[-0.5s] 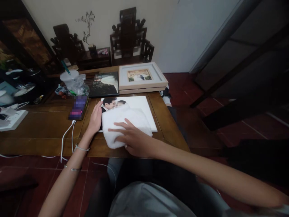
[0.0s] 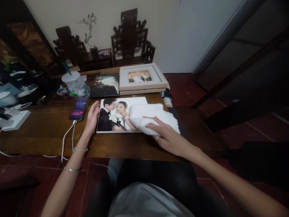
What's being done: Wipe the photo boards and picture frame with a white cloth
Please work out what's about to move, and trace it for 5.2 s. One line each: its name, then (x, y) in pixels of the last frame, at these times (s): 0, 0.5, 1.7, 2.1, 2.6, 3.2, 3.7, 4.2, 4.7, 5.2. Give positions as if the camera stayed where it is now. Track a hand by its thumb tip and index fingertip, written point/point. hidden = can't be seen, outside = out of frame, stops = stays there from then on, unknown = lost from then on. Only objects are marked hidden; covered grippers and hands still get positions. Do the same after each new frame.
white cloth: (153, 119) (129, 121) (192, 110) (197, 99) (159, 121) (156, 121) (155, 120) (155, 120) (149, 105) (148, 106)
white wedding photo board with gold stand: (125, 115) (126, 118) (136, 115) (129, 119) (125, 119) (124, 117) stops
left hand: (98, 106)/(98, 101) (77, 105)/(87, 94) (105, 113)/(105, 120) (103, 112)/(101, 119) (107, 113)/(101, 116) (108, 120)/(102, 114) (110, 121)/(109, 111) (110, 117)/(109, 110) stops
right hand: (157, 137)/(142, 132) (117, 145)/(114, 141) (188, 103)/(197, 101) (188, 118)/(197, 125) (169, 140)/(149, 138) (162, 140)/(144, 138) (161, 140)/(142, 137) (161, 140)/(142, 136) (151, 119)/(137, 116) (151, 118)/(137, 114)

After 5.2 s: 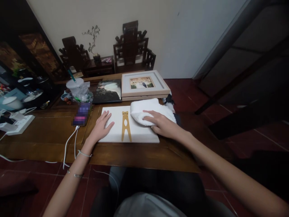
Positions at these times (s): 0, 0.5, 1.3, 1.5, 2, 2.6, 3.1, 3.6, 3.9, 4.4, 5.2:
white cloth: (151, 112) (152, 119) (144, 102) (146, 110) (150, 126) (145, 121) (141, 112) (143, 127) (139, 123) (136, 117) (131, 113)
left hand: (114, 123)/(112, 114) (110, 120)/(112, 113) (110, 120)/(111, 114) (110, 120)/(111, 114) (110, 120)/(111, 114) (110, 119)/(112, 113) stops
right hand: (154, 125)/(140, 120) (156, 134)/(140, 132) (146, 111)/(136, 111) (151, 122)/(138, 121) (164, 139)/(144, 139) (147, 137)/(131, 133) (143, 123)/(128, 119) (145, 144)/(128, 141) (141, 135)/(125, 133) (134, 131)/(123, 131) (126, 125)/(116, 123)

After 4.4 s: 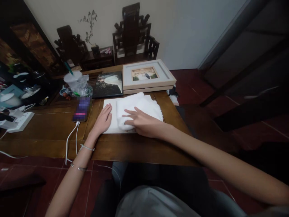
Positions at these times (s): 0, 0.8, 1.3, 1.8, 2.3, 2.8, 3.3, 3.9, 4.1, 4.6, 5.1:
white cloth: (138, 111) (133, 107) (132, 113) (121, 114) (133, 104) (129, 99) (156, 112) (151, 102) (150, 97) (162, 128) (148, 96)
left hand: (111, 114)/(114, 106) (110, 113)/(113, 106) (111, 113)/(114, 106) (95, 104)/(103, 98) (112, 113)/(113, 107) stops
right hand: (137, 125)/(125, 126) (128, 119)/(118, 118) (131, 123)/(118, 125) (116, 129)/(108, 128) (131, 111)/(120, 113) (124, 102)/(116, 105) (163, 131)/(144, 130) (157, 115)/(139, 115) (152, 108)/(138, 107) (173, 146)/(149, 145) (149, 100)/(136, 98)

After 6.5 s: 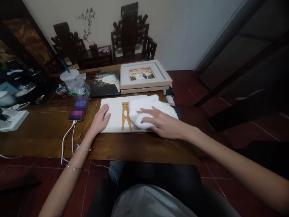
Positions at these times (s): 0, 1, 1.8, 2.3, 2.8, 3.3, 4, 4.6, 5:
white cloth: (151, 112) (146, 101) (140, 101) (146, 129) (134, 101) (138, 130) (134, 117) (130, 104) (118, 120)
left hand: (110, 114)/(111, 106) (110, 114)/(111, 107) (110, 114)/(110, 106) (110, 114)/(111, 107) (109, 113)/(111, 106) (108, 114)/(110, 106) (107, 113)/(110, 106) (108, 112)/(110, 106) (96, 105)/(102, 100)
right hand: (152, 127)/(139, 125) (149, 109)/(136, 105) (136, 110)/(124, 104) (154, 149)/(132, 147) (129, 112)/(117, 107) (139, 148)/(123, 147) (132, 132)/(119, 131) (126, 115)/(114, 112) (116, 135)/(105, 136)

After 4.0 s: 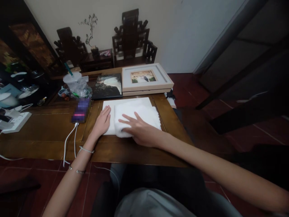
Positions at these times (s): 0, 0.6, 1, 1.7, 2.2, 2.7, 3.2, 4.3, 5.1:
white cloth: (136, 119) (133, 106) (121, 122) (124, 102) (135, 100) (159, 122) (148, 100) (142, 102) (141, 112)
left hand: (110, 115)/(113, 108) (111, 114)/(113, 108) (99, 107)/(104, 102) (111, 115)/(111, 108) stops
right hand: (135, 134)/(121, 133) (129, 118)/(116, 114) (119, 137)/(107, 138) (119, 108)/(110, 107) (132, 100)/(124, 98) (169, 139)/(150, 138) (149, 103)/(137, 100) (140, 108)/(127, 107) (142, 119)/(128, 116)

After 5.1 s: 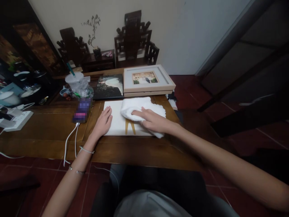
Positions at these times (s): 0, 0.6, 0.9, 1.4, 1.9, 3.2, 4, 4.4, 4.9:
white cloth: (143, 113) (140, 128) (137, 119) (135, 119) (132, 114) (120, 101) (158, 119) (151, 104) (156, 117)
right hand: (143, 120)/(129, 117) (139, 146)/(125, 145) (134, 129)/(121, 128) (126, 131)/(116, 128) (132, 124)/(119, 125) (116, 109)/(108, 109) (160, 136)/(142, 131) (149, 117)/(138, 113) (157, 135)/(143, 132)

